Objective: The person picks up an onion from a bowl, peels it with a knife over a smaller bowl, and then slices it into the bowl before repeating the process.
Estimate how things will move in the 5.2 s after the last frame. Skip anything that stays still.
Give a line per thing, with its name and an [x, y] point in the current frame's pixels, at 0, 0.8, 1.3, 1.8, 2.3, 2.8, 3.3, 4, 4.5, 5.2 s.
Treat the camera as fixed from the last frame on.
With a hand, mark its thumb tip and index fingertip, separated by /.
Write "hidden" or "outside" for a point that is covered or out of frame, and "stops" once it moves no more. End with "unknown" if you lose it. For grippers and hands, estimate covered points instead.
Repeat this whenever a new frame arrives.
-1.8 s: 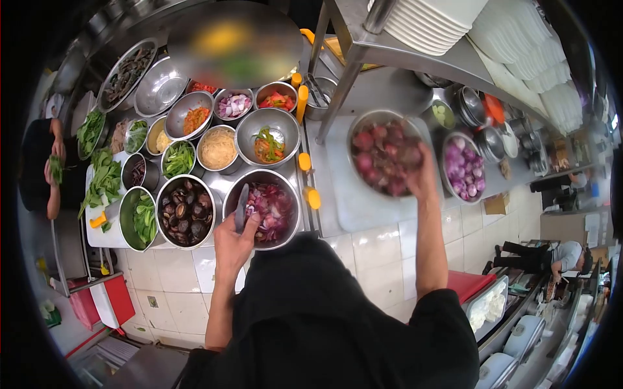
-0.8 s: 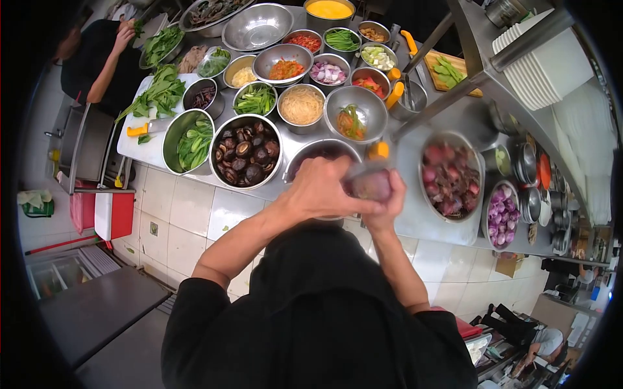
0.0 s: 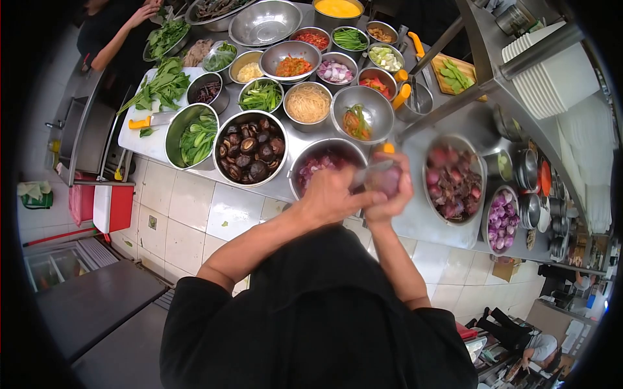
small steel knife: [362, 176] [352, 179] [346, 188] [340, 166] [351, 170] [358, 167] [349, 175] [348, 181] [343, 163] [325, 176]
large red onion: [383, 180] [367, 174] [369, 165] [383, 164] [383, 177] [373, 180] [366, 179] [366, 175] [367, 166] [375, 158]
left hand: [381, 200]/[352, 183] [362, 181]/[348, 190] [363, 198]/[353, 195] [342, 174]/[317, 176] [370, 198]/[339, 181] [369, 205]/[332, 179] [366, 203]/[334, 183] [367, 197]/[338, 192] [360, 176]/[343, 174] [339, 183]/[315, 185]
right hand: [405, 172]/[378, 160] [384, 168]/[361, 154] [389, 150]/[377, 157] [405, 152]/[380, 147] [403, 159]/[379, 156] [393, 161]/[377, 162] [382, 158]/[362, 167] [382, 156]/[355, 155] [381, 148]/[363, 151] [398, 143]/[378, 148]

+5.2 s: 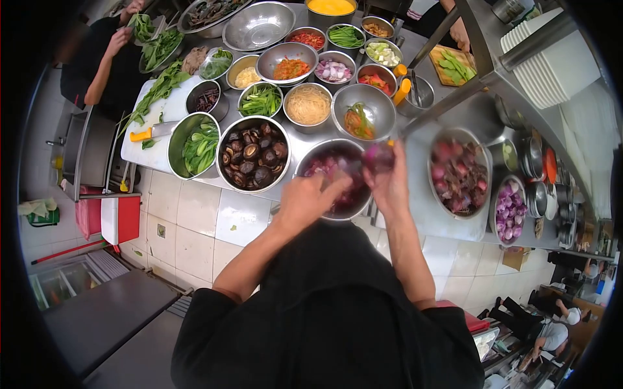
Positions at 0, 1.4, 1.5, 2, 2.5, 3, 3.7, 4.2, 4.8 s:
small steel knife: [329, 179] [327, 144] [329, 145] [319, 147] [297, 146] [335, 166] [347, 169] stops
large red onion: [379, 158] [346, 162] [346, 162] [346, 167] [326, 167] [342, 176] [365, 160] stops
left hand: [344, 185]/[320, 188] [345, 157]/[341, 169] [345, 155]/[342, 172] [341, 169]/[333, 175] [321, 171]/[311, 170] [334, 193]/[334, 174] [367, 181]/[350, 179] [368, 180]/[353, 169] [357, 172]/[351, 191]
right hand: [401, 141]/[381, 147] [343, 170]/[345, 146] [346, 161]/[344, 144] [376, 148]/[361, 143] [346, 194]/[347, 178] [347, 147]/[332, 170] [391, 142]/[354, 142] [393, 145]/[356, 144] [397, 151]/[362, 144]

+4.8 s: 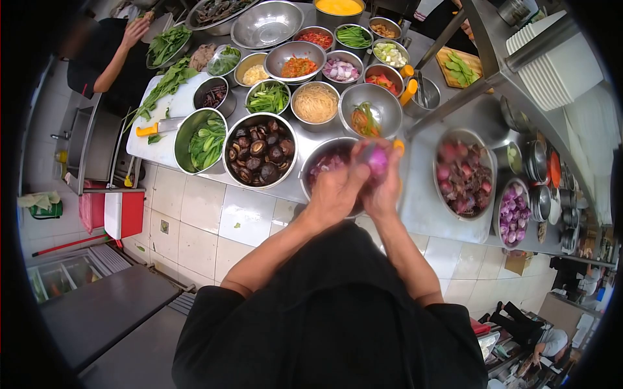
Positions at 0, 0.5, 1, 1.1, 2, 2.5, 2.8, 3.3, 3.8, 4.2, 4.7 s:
small steel knife: [354, 167] [357, 179] [342, 179] [336, 167] [355, 160] [359, 160] [358, 159] [359, 175] [335, 162] [356, 166] [358, 166]
left hand: [364, 169]/[357, 188] [374, 182]/[366, 191] [349, 189]/[343, 195] [341, 176]/[329, 187] [372, 171]/[360, 176] [369, 169]/[361, 180] [366, 166]/[358, 186] [368, 180]/[359, 194] [336, 178]/[323, 175] [373, 183]/[362, 188] [364, 174]/[358, 188]
right hand: [403, 149]/[369, 142] [403, 146]/[380, 145] [406, 141]/[387, 138] [407, 142]/[389, 139] [380, 140]/[358, 140] [385, 139]/[359, 146] [389, 140]/[359, 146] [404, 142]/[376, 147] [395, 144]/[378, 146] [386, 145]/[367, 147] [388, 148]/[364, 149]

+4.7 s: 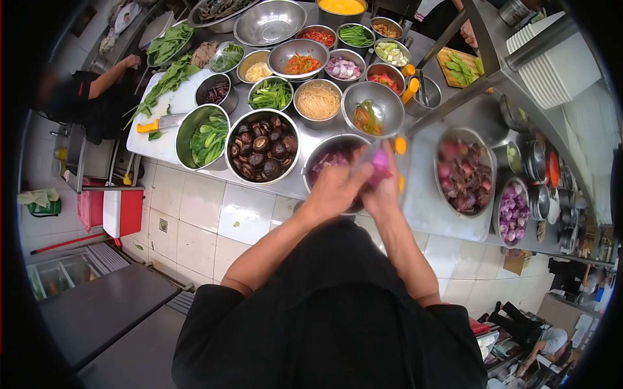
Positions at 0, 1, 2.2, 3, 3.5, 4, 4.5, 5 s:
small steel knife: [362, 160] [336, 161] [361, 158] [341, 159] [365, 161] [364, 159] [358, 167] [337, 157]
large red onion: [377, 163] [386, 162] [377, 155] [388, 156] [380, 163] [377, 161] [381, 152] [385, 155]
left hand: [368, 168]/[362, 183] [337, 177]/[324, 174] [369, 164]/[361, 182] [341, 177]/[330, 173] [381, 174]/[367, 181] [374, 167]/[353, 189] [366, 172]/[359, 187] [342, 178]/[328, 172]
right hand: [391, 144]/[367, 144] [404, 142]/[380, 154] [393, 139]/[374, 141] [403, 140]/[382, 147] [385, 143]/[367, 146] [385, 140]/[367, 145] [402, 136]/[381, 143] [399, 139]/[377, 144]

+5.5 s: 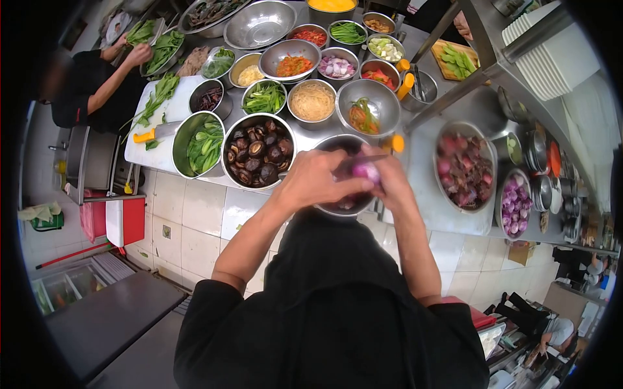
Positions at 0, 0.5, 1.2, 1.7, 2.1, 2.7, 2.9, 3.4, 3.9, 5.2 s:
small steel knife: [354, 163] [356, 184] [341, 163] [360, 155] [374, 160] [365, 172] [370, 171] [363, 169] [377, 171] [344, 170]
large red onion: [366, 172] [366, 160] [431, 186] [514, 222] [536, 208] [532, 186] [537, 187] [537, 187] hidden hidden
red onion: hidden hidden hidden [483, 191] [483, 191] [483, 191] [483, 191] [493, 192] [440, 183] [360, 175]
left hand: [367, 186]/[343, 167] [359, 195]/[339, 189] [349, 174]/[334, 174] [375, 165]/[361, 164] [389, 171]/[373, 170] [382, 181]/[364, 181] [386, 178]/[370, 178] [380, 176]/[364, 178] [396, 188]/[382, 186] [355, 191]/[330, 179]
right hand: [366, 146]/[362, 156] [373, 134]/[364, 150] [442, 174]/[423, 178] [519, 219]/[514, 220] [539, 201]/[538, 208] [531, 184]/[537, 181] [515, 188]/[518, 185] [500, 189]/[503, 183] [462, 171]/[446, 169] [366, 158]/[357, 154]

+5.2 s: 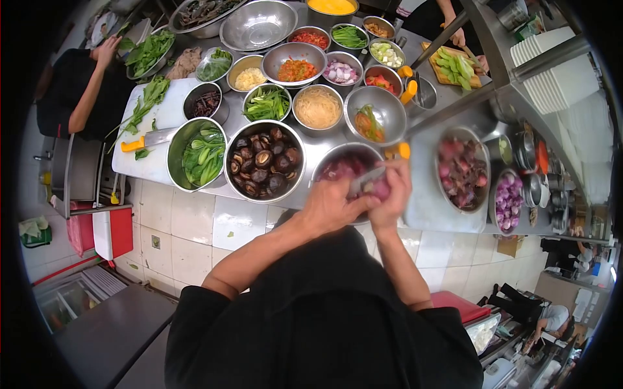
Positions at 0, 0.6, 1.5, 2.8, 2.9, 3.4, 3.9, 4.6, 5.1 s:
small steel knife: [363, 182] [355, 192] [351, 195] [399, 166] [401, 167] [406, 180] [370, 172] [351, 173] [356, 161]
red onion: [377, 186] [374, 189] [385, 174] [403, 176] [405, 176] [406, 170] [389, 165] [393, 161] [383, 172]
left hand: [377, 203]/[347, 190] [374, 198]/[367, 197] [369, 203]/[350, 202] [418, 203]/[380, 174] [421, 205]/[384, 177] [420, 193]/[407, 179] [386, 175]/[373, 177] [359, 181]/[334, 182] [356, 168]/[350, 199]
right hand: [391, 171]/[379, 167] [381, 175]/[357, 168] [401, 160]/[386, 160] [424, 162]/[413, 166] [428, 161]/[415, 159] [424, 160]/[411, 159] [400, 158]/[392, 152] [417, 153]/[395, 146] [395, 169]/[381, 165]

